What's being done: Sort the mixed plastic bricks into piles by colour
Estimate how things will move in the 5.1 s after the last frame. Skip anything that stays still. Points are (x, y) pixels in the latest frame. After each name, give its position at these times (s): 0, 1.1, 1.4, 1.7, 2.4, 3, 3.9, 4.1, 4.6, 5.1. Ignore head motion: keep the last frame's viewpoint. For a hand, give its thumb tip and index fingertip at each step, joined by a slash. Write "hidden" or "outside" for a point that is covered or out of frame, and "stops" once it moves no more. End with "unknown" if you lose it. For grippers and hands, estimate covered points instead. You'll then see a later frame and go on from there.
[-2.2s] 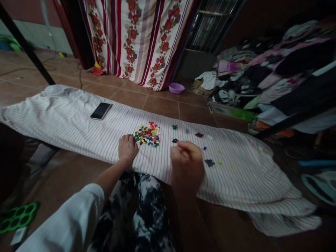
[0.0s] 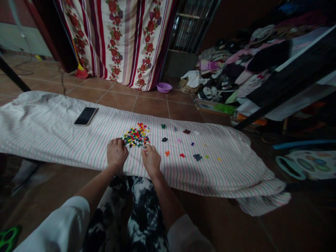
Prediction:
pile of mixed plastic bricks: (136, 137) (136, 137) (136, 137) (136, 137) (136, 137) (131, 141) (133, 141) (133, 140) (136, 138) (136, 137)
small brown brick: (143, 146) (168, 137) (183, 131) (181, 130) (186, 131) (186, 131) hidden hidden hidden hidden
left hand: (123, 145)/(124, 144) (123, 145)/(124, 144) (123, 145)/(124, 144) (124, 145)/(124, 143) (123, 145)/(125, 143) (123, 145)/(125, 142) (123, 144)/(124, 142) (126, 144)/(126, 141) (131, 144)/(133, 138) (138, 145)/(141, 136)
right hand: (144, 150)/(143, 146) (168, 138)/(167, 136) (182, 133)/(180, 131) (181, 131)/(178, 130) (146, 125)/(145, 123) (131, 137)/(129, 133) (133, 149)/(140, 137) (134, 148)/(139, 137) (137, 144)/(138, 136) (145, 140)/(143, 135)

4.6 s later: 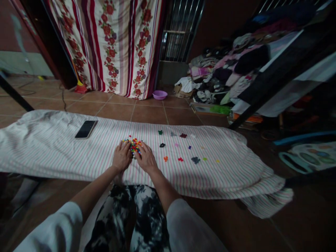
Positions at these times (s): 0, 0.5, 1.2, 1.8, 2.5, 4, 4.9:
left hand: (130, 152)/(132, 147) (137, 153)/(140, 144) (143, 144)/(144, 138) (137, 154)/(139, 146) (137, 156)/(138, 146) (138, 160)/(136, 146) (141, 167)/(146, 153)
right hand: (135, 153)/(137, 145) (143, 147)/(142, 143) (148, 145)/(147, 140) (151, 146)/(149, 141) (150, 148)/(150, 144) (144, 147)/(145, 142) (154, 151)/(153, 147)

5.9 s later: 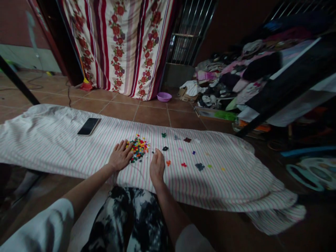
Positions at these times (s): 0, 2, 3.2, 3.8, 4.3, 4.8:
left hand: (132, 154)/(133, 144) (150, 161)/(151, 151) (135, 161)/(138, 150) (137, 157)/(137, 145) (115, 153)/(113, 147) (114, 155)/(114, 149)

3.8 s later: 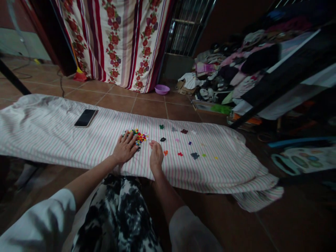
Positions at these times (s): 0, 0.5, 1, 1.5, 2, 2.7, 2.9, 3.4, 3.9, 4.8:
small yellow brick: hidden hidden hidden (145, 141) (148, 141) (209, 154) (221, 159) (217, 159) stops
left hand: (137, 147)/(136, 136) (114, 144)/(112, 138) (114, 145)/(114, 140) stops

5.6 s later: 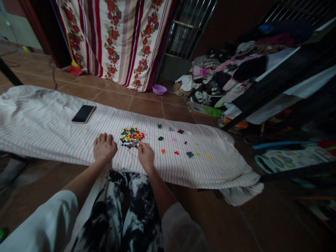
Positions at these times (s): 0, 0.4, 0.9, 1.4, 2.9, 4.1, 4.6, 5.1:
small black brick: (140, 146) (141, 147) (140, 147) (160, 139) (161, 139) (161, 139) (161, 139) hidden
small black brick: hidden hidden hidden hidden (134, 146) (149, 140) (167, 136) (162, 138)
right hand: (141, 148)/(137, 143) (142, 149)/(138, 144) (141, 149)/(138, 146) (162, 139)/(159, 135) (135, 148)/(133, 146) (150, 142)/(147, 140) (168, 137)/(164, 135) (165, 138)/(160, 136)

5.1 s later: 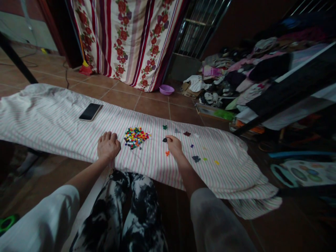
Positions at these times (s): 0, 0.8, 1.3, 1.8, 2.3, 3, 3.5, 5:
small dark grey brick: hidden (139, 147) (140, 147) (180, 153) (194, 157) stops
right hand: (169, 140)/(165, 138) (140, 149)/(138, 147) (140, 150)/(138, 147) (181, 157)/(178, 153) (197, 160)/(193, 155) (206, 161)/(202, 159) (206, 161)/(202, 160) (164, 155)/(161, 153)

